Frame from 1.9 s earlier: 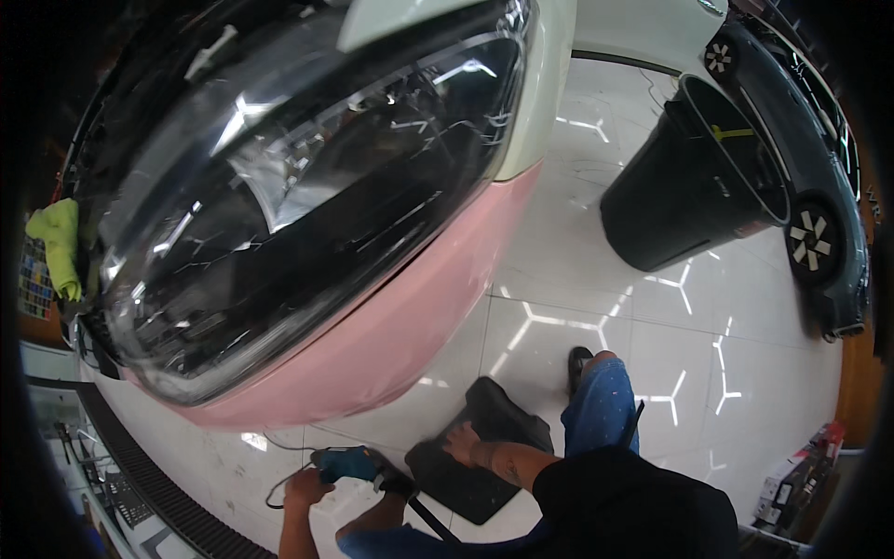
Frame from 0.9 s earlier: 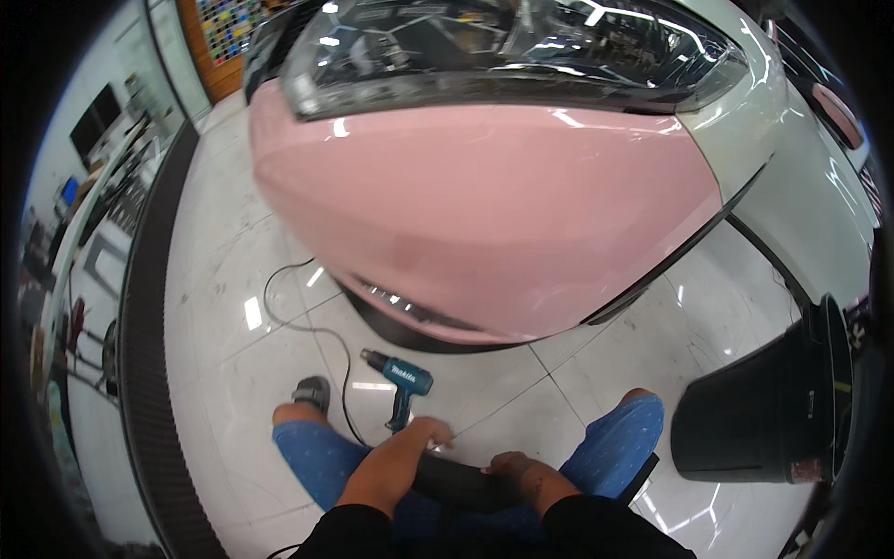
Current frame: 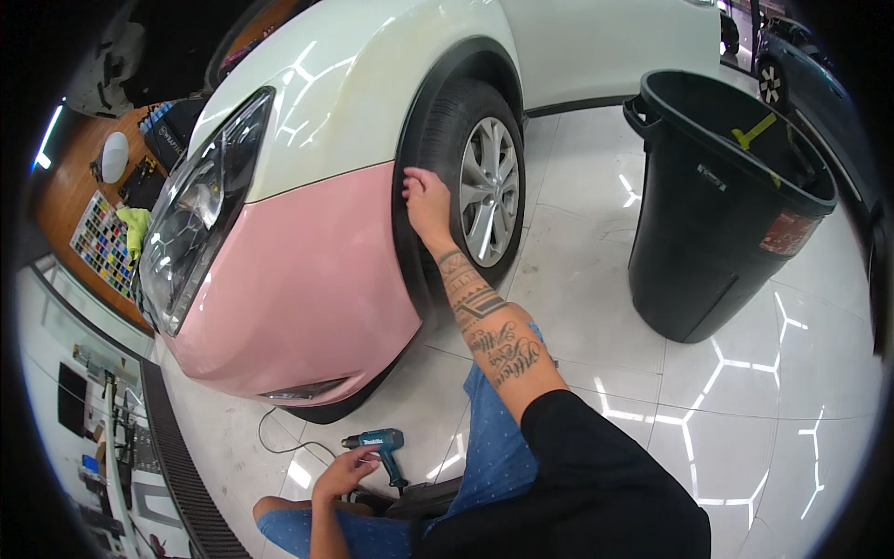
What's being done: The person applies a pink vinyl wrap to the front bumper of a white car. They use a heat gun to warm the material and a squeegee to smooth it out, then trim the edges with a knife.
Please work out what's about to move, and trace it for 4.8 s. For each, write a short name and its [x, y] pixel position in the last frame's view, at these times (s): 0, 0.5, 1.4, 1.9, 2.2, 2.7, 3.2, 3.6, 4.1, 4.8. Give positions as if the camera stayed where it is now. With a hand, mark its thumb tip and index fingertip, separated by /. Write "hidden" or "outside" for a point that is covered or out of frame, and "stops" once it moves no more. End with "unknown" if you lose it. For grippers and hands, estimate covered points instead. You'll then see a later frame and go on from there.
black rolling stool: [426, 499] [426, 499] [426, 499] [444, 487] [443, 503] [375, 495] stops
slim metal utility knife: hidden hidden hidden [380, 433] [393, 448] [298, 427] [206, 433] [145, 392] [185, 383] [212, 378]
left hand: [377, 467]/[377, 450] [368, 485]/[365, 458] [341, 484]/[338, 456] [482, 467]/[471, 463] [451, 488]/[446, 488] [360, 456]/[366, 453] [204, 436]/[210, 434] [150, 400]/[155, 399] [185, 397]/[195, 394] [218, 385]/[235, 388]
right hand: [410, 179]/[405, 172] [395, 192]/[395, 165] outside [395, 428]/[389, 430] [400, 435]/[396, 441] [307, 433]/[307, 431] [225, 451]/[224, 442] [197, 402]/[199, 402] [159, 364]/[164, 365] [196, 360]/[196, 363]

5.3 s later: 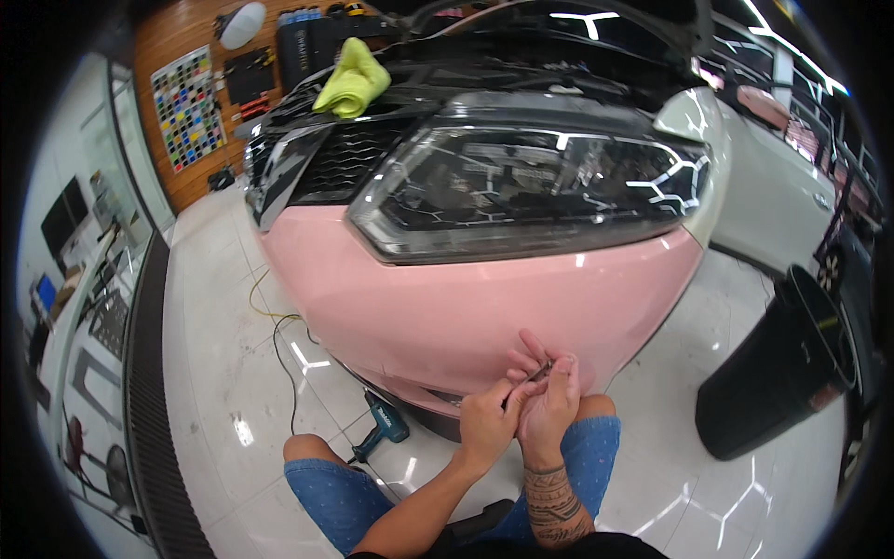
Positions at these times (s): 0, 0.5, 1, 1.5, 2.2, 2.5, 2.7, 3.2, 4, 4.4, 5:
slim metal utility knife: [531, 379] [497, 437] [382, 354] [360, 350] [358, 354] [362, 369] [367, 356] [421, 318] [560, 388] [472, 424] [515, 470]
left hand: [527, 385]/[518, 389] [487, 441]/[479, 449] [361, 345]/[367, 338] [333, 342]/[341, 336] [339, 343]/[343, 338] [349, 351]/[358, 350] [360, 355]/[376, 355] [384, 380]/[397, 365] [419, 423]/[430, 408] [477, 440]/[482, 422] [479, 452]/[494, 463]
right hand: [567, 355]/[546, 350] [512, 423]/[505, 417] [420, 392]/[409, 383] [413, 372]/[407, 365] [403, 382]/[399, 366] [381, 416]/[376, 380] [388, 395]/[375, 364] [422, 331]/[427, 335] [552, 387]/[551, 401] [497, 438]/[496, 423] [543, 488]/[528, 471]

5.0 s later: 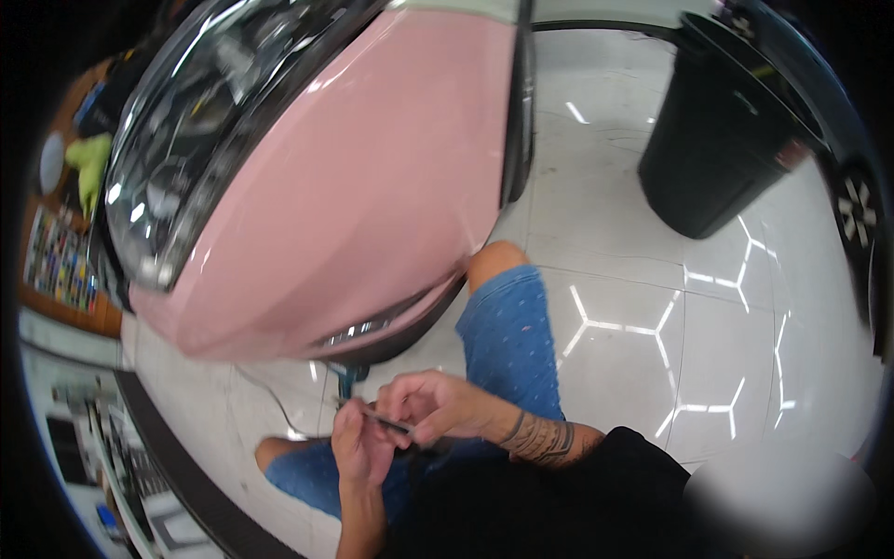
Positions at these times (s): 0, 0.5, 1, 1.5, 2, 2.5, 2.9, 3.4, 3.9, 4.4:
slim metal utility knife: [387, 421] [405, 443] hidden hidden hidden hidden hidden hidden hidden hidden
left hand: [345, 415]/[369, 417] outside outside [338, 397]/[334, 389] [318, 388]/[314, 369] [278, 390]/[290, 382] [294, 403]/[304, 404] [274, 554]/[279, 550] outside [130, 497]/[134, 501]
right hand: [419, 436]/[398, 417] [519, 446]/[447, 446] outside/[361, 549] [451, 382]/[447, 364] [462, 367]/[456, 349] [356, 413]/[325, 378] [305, 400]/[292, 387] [242, 379]/[246, 373] [232, 442]/[243, 437] [115, 338]/[120, 341]

